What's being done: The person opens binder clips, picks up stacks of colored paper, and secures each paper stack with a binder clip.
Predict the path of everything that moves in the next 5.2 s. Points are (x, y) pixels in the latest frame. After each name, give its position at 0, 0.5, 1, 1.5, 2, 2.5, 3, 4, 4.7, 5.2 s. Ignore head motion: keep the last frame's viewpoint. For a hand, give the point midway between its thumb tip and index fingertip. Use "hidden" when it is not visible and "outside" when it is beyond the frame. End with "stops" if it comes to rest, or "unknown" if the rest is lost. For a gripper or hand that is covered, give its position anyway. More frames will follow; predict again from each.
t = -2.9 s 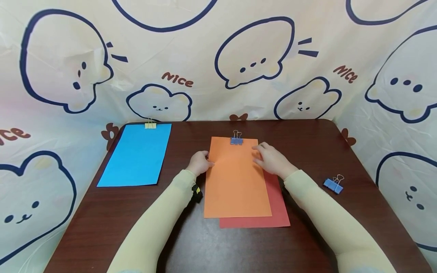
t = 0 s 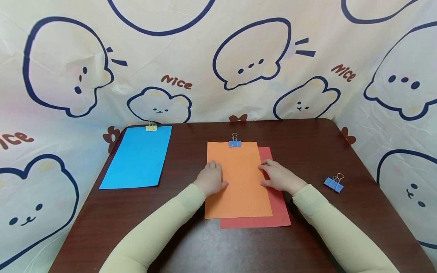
orange paper stack: (237, 178) (237, 178) (238, 179) (235, 178) (231, 177) (227, 176) (221, 174) (211, 168) (206, 165) (203, 163)
blue binder clip: (235, 143) (235, 143) (235, 144) (233, 143) (230, 143) (228, 142) (224, 141) (214, 136) (210, 135) (207, 133)
left hand: (219, 174) (224, 188) (227, 191) (225, 190) (221, 190) (217, 186) (212, 183) (203, 177) (198, 175) (198, 173)

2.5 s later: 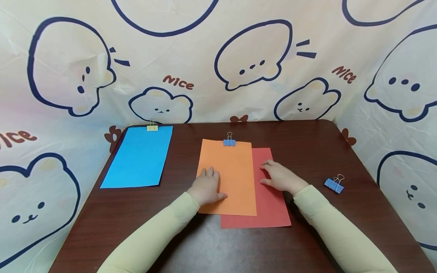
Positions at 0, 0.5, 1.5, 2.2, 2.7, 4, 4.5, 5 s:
orange paper stack: (227, 176) (221, 174) (211, 168) (207, 165) (204, 163) (195, 158) (193, 156) (192, 155)
blue binder clip: (229, 143) (225, 141) (215, 137) (211, 135) (209, 133) (201, 130) (198, 128) (197, 127)
left hand: (218, 186) (213, 183) (204, 177) (199, 175) (198, 173) (190, 169) (188, 167) (187, 165)

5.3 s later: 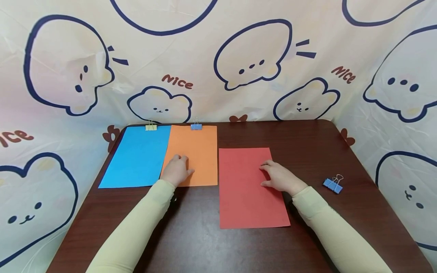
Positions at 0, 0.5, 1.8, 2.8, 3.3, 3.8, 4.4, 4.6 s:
left hand: (185, 165) (185, 165) (202, 179) (206, 178) (220, 186) (229, 195) stops

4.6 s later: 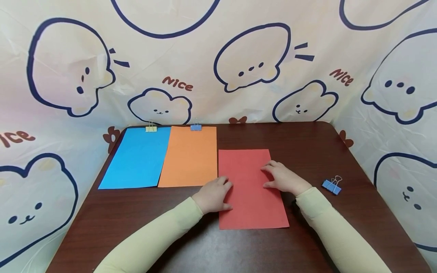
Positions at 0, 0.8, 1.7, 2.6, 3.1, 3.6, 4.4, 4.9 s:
blue binder clip: (332, 187) (332, 187) (332, 187) (332, 187) (331, 187) (332, 187) (329, 183) (325, 180)
right hand: (257, 178) (273, 172) (308, 166) (328, 175) (333, 180) (333, 181) (328, 178) (324, 177)

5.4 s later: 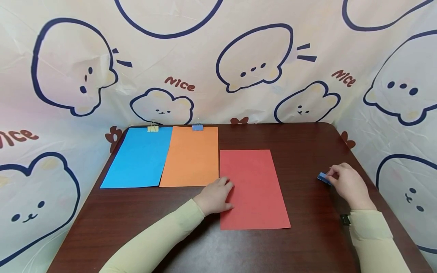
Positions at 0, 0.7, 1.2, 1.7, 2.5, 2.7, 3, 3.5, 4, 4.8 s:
blue binder clip: (325, 179) (324, 178) (326, 179) (325, 179) (325, 174) (322, 173) (318, 171) (311, 168) (303, 164) (286, 157)
right hand: (323, 179) (320, 182) (322, 175) (321, 178) (320, 172) (318, 171) (314, 170) (307, 168) (300, 163) (284, 156)

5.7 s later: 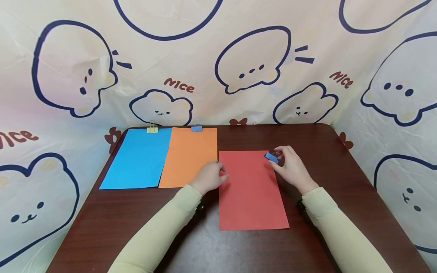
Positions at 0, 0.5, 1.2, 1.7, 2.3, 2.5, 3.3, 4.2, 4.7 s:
blue binder clip: (272, 158) (266, 158) stops
left hand: (222, 175) (218, 165) (219, 162) (221, 164) stops
right hand: (269, 157) (263, 159) stops

